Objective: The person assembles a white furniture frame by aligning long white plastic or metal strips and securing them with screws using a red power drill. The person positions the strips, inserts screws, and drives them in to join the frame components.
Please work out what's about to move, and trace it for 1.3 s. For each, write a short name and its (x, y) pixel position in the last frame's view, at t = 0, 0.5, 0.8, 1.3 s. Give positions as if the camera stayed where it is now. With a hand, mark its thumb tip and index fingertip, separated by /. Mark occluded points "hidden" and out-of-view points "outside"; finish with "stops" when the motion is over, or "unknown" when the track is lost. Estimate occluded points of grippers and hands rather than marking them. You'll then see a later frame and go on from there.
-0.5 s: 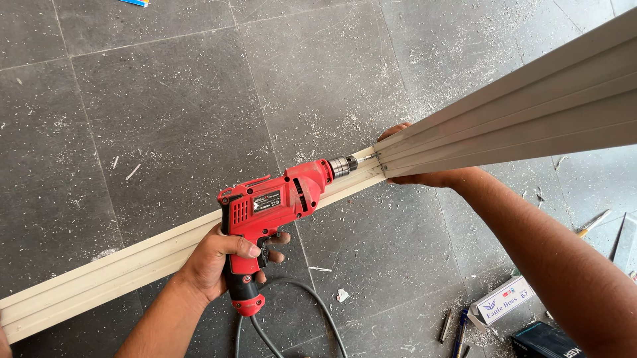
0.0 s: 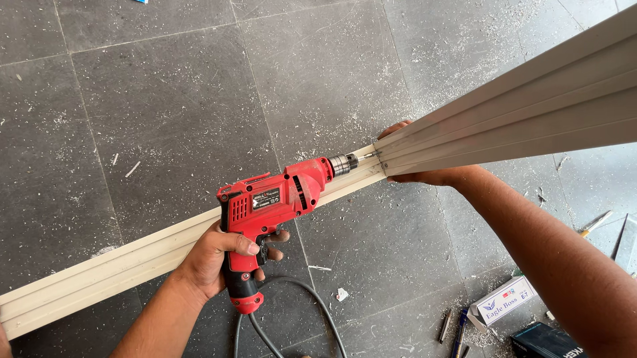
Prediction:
left hand: (248, 249)/(275, 212) (260, 238)/(279, 214) (259, 245)/(273, 225) (258, 249)/(274, 233)

